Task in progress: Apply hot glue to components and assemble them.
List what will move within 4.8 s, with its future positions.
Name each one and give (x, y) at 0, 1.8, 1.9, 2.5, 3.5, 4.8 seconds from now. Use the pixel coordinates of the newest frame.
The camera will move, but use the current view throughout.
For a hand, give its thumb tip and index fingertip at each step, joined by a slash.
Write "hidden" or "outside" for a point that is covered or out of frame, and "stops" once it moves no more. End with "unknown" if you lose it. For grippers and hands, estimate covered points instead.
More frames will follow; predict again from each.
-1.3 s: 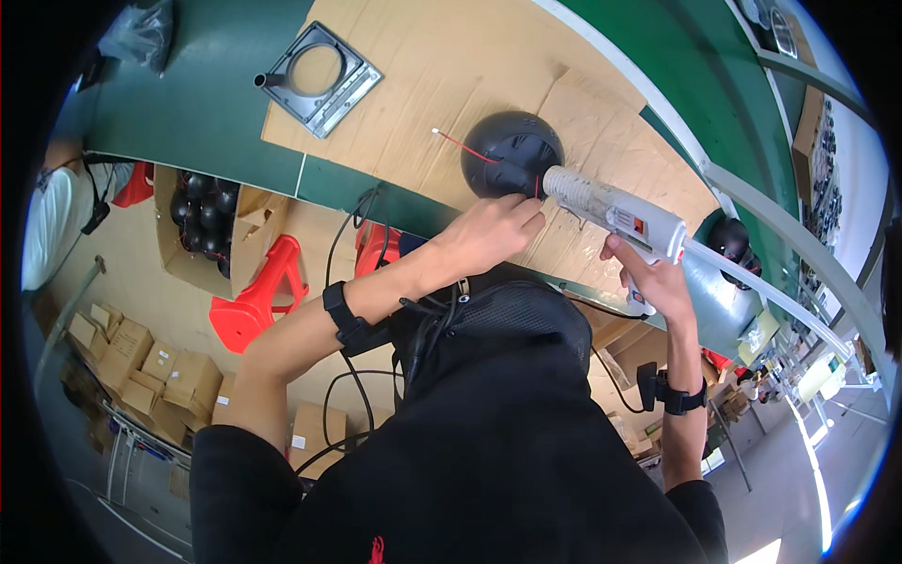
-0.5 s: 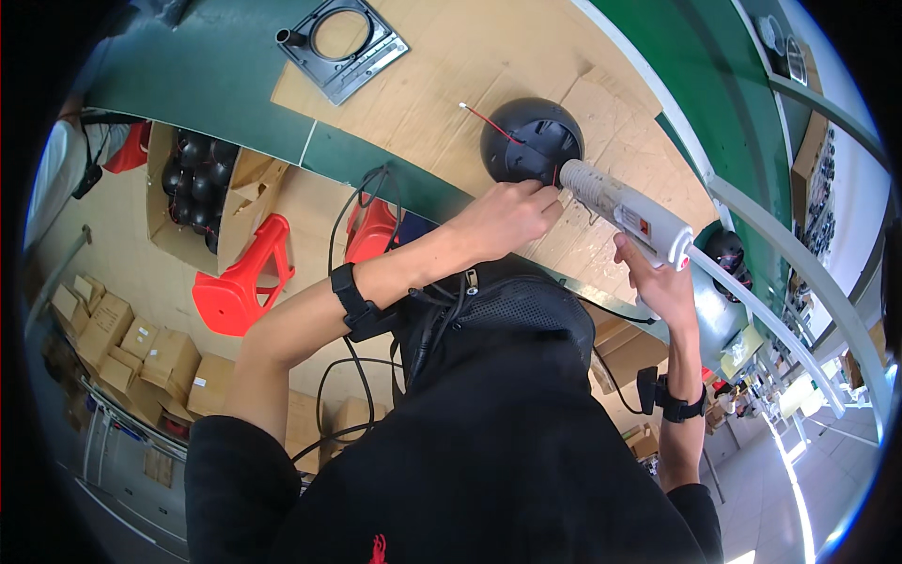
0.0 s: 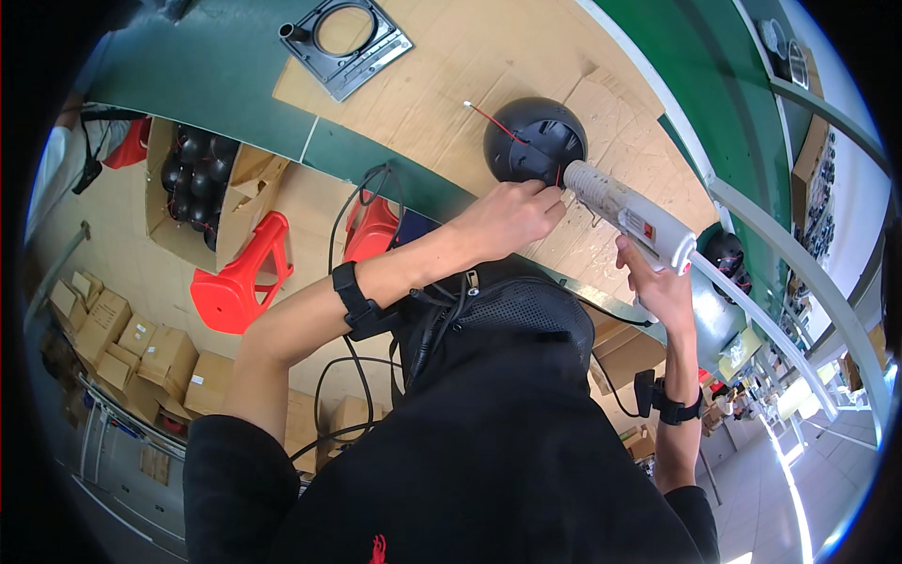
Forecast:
white hot glue gun: (638, 221) (638, 225) (638, 225) (637, 225) (631, 245) (637, 242)
left hand: (534, 221)/(547, 207) (555, 135)/(557, 126) (556, 135)/(558, 125) (578, 126)/(579, 117) (561, 131)/(561, 120) (508, 180)/(496, 172)
right hand: (618, 241)/(624, 237) (616, 242)/(620, 248) (616, 242)/(619, 248) (612, 241)/(615, 247) (606, 257)/(605, 240) (611, 260)/(605, 243)

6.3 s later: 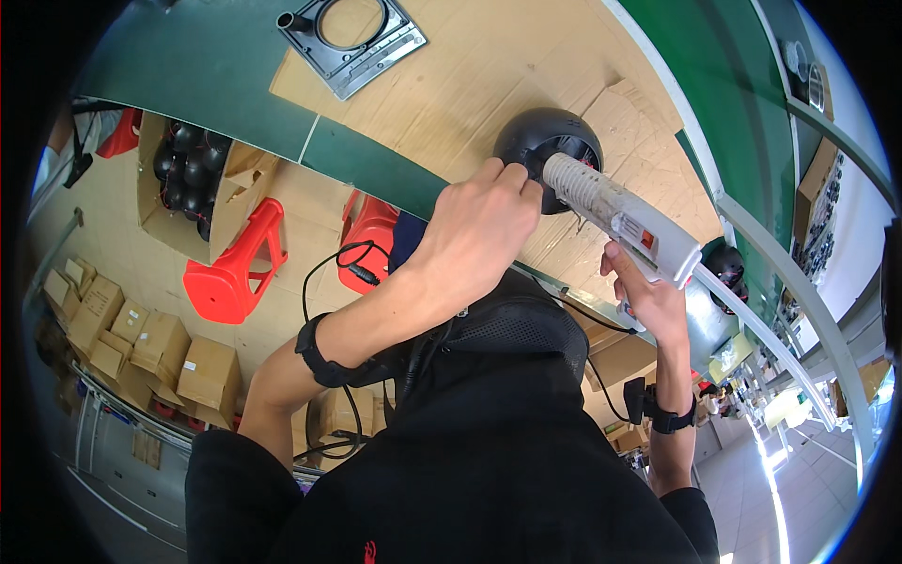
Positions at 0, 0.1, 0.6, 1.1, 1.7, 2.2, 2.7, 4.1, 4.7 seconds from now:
white hot glue gun: (631, 226) (631, 226) (633, 225) (631, 231) (628, 230) (631, 230) (632, 239) (670, 296) (646, 262)
right hand: (609, 247)/(609, 248) (608, 246)/(609, 248) (609, 247)/(610, 246) (605, 252)/(606, 252) (602, 250)/(602, 252) (604, 249)/(607, 250) (609, 257)/(606, 242) (658, 322)/(636, 296) (634, 267)/(630, 262)

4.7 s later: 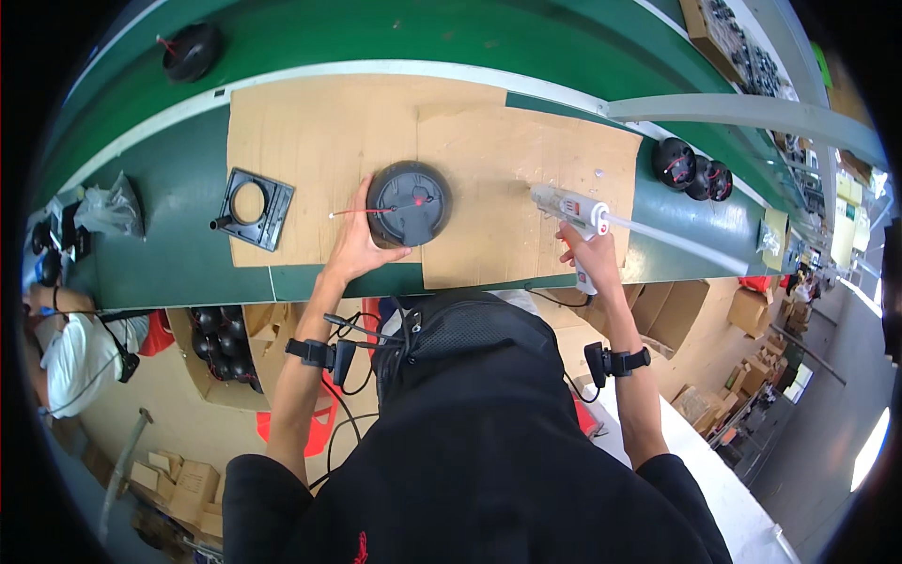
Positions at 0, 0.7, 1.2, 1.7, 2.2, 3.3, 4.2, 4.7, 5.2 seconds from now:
white hot glue gun: (575, 214) (645, 307) (607, 345) (602, 383) (618, 375) (641, 268) (613, 252) (588, 267) (559, 236)
black round housing with red wires: (409, 204) (611, 203) (726, 246) (729, 195) stops
black round housing with red wires: (190, 52) (190, 52) (190, 52) (190, 52) (190, 52) (276, 30) (478, 207) stops
left hand: (406, 251)/(368, 174) (538, 229)/(553, 140) (694, 250)/(708, 209) (713, 202)/(699, 170) (703, 225)/(690, 210) (304, 34)/(232, 35) (448, 244)/(494, 182) (466, 216)/(465, 209) (462, 241)/(469, 229)
right hand: (563, 227)/(565, 225) (638, 306)/(632, 299) (602, 345)/(597, 340) (600, 381)/(593, 374) (616, 374)/(609, 366) (622, 285)/(625, 274) (594, 269)/(596, 255) (570, 282)/(566, 269) (546, 254)/(544, 244)

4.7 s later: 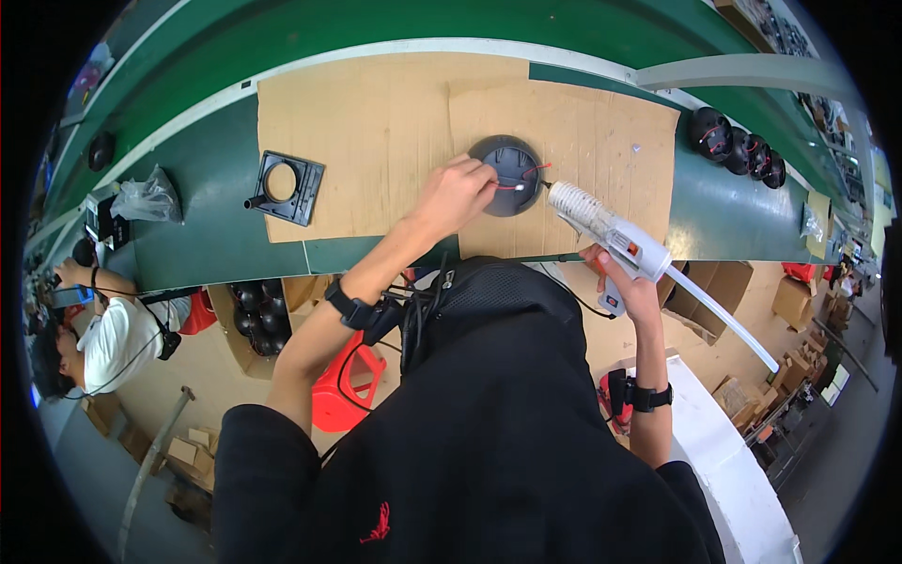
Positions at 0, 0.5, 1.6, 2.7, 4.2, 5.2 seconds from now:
white hot glue gun: (617, 240) (586, 207) (575, 197) (579, 201) (583, 201) (584, 214)
left hand: (491, 190)/(490, 182) (486, 214)/(492, 201) (490, 225)/(501, 209) (484, 152)/(483, 147) (480, 152)/(479, 150) (461, 158)/(460, 154)
right hand: (599, 256)/(595, 242) (572, 226)/(572, 216) (564, 215)/(567, 213) (567, 219)/(571, 220) (570, 223)/(572, 219) (569, 233)/(569, 223)

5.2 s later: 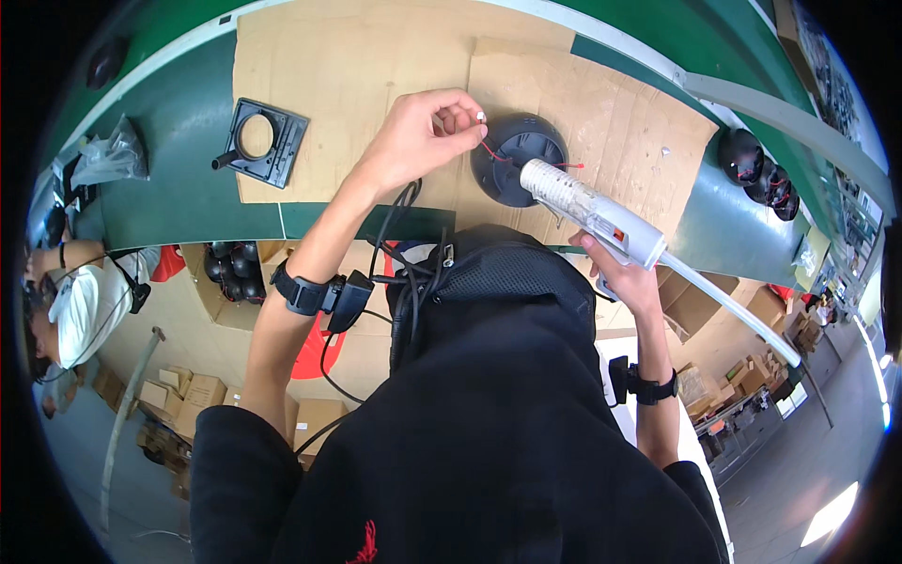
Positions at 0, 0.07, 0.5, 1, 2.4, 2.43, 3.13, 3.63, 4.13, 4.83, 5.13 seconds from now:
white hot glue gun: (603, 220) (604, 225) (632, 256) (642, 264) (632, 215) (632, 216) (630, 217) stops
left hand: (479, 134)/(479, 128) (482, 134)/(482, 125) (500, 94)/(498, 83) (547, 178)/(539, 171) (525, 232)/(541, 220) (524, 232)/(541, 220) (532, 226)/(544, 211) (540, 151)/(539, 146) (548, 137)/(547, 131) (558, 134)/(557, 126) (558, 134)/(555, 126)
right hand: (584, 238)/(584, 225) (582, 240)/(581, 225) (611, 269)/(608, 246) (625, 273)/(622, 254) (614, 235)/(618, 235) stops

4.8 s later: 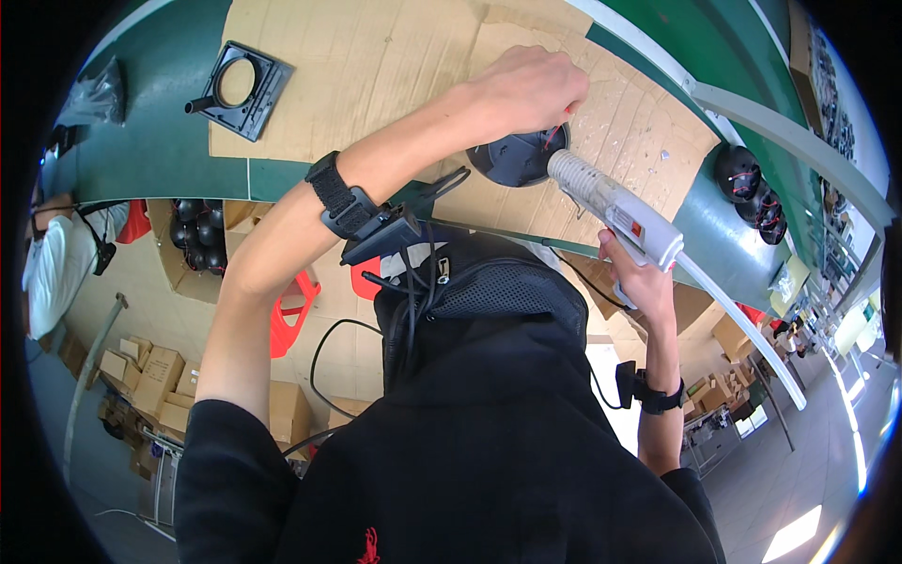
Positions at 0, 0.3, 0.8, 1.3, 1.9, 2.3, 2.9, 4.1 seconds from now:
white hot glue gun: (624, 216) (621, 216) (631, 224) (621, 222) (604, 228) (662, 286) (619, 321) (649, 310)
black round housing with red wires: (517, 140) (517, 140) (517, 140) (517, 140) (517, 140) (516, 134) (675, 225) (758, 267)
left hand: (561, 113)/(561, 105) (561, 113)/(559, 105) (559, 116)/(558, 106) (556, 113)/(558, 103) (422, 140)/(437, 87) (463, 123)/(470, 73) (632, 177)/(650, 142) (501, 52)/(481, 51)
right hand: (603, 233)/(606, 231) (602, 233)/(607, 229) (606, 242)/(609, 238) (602, 237)/(601, 232) (588, 239)/(581, 221) (651, 288)/(641, 266) (619, 319)/(616, 305) (641, 312)/(635, 300)

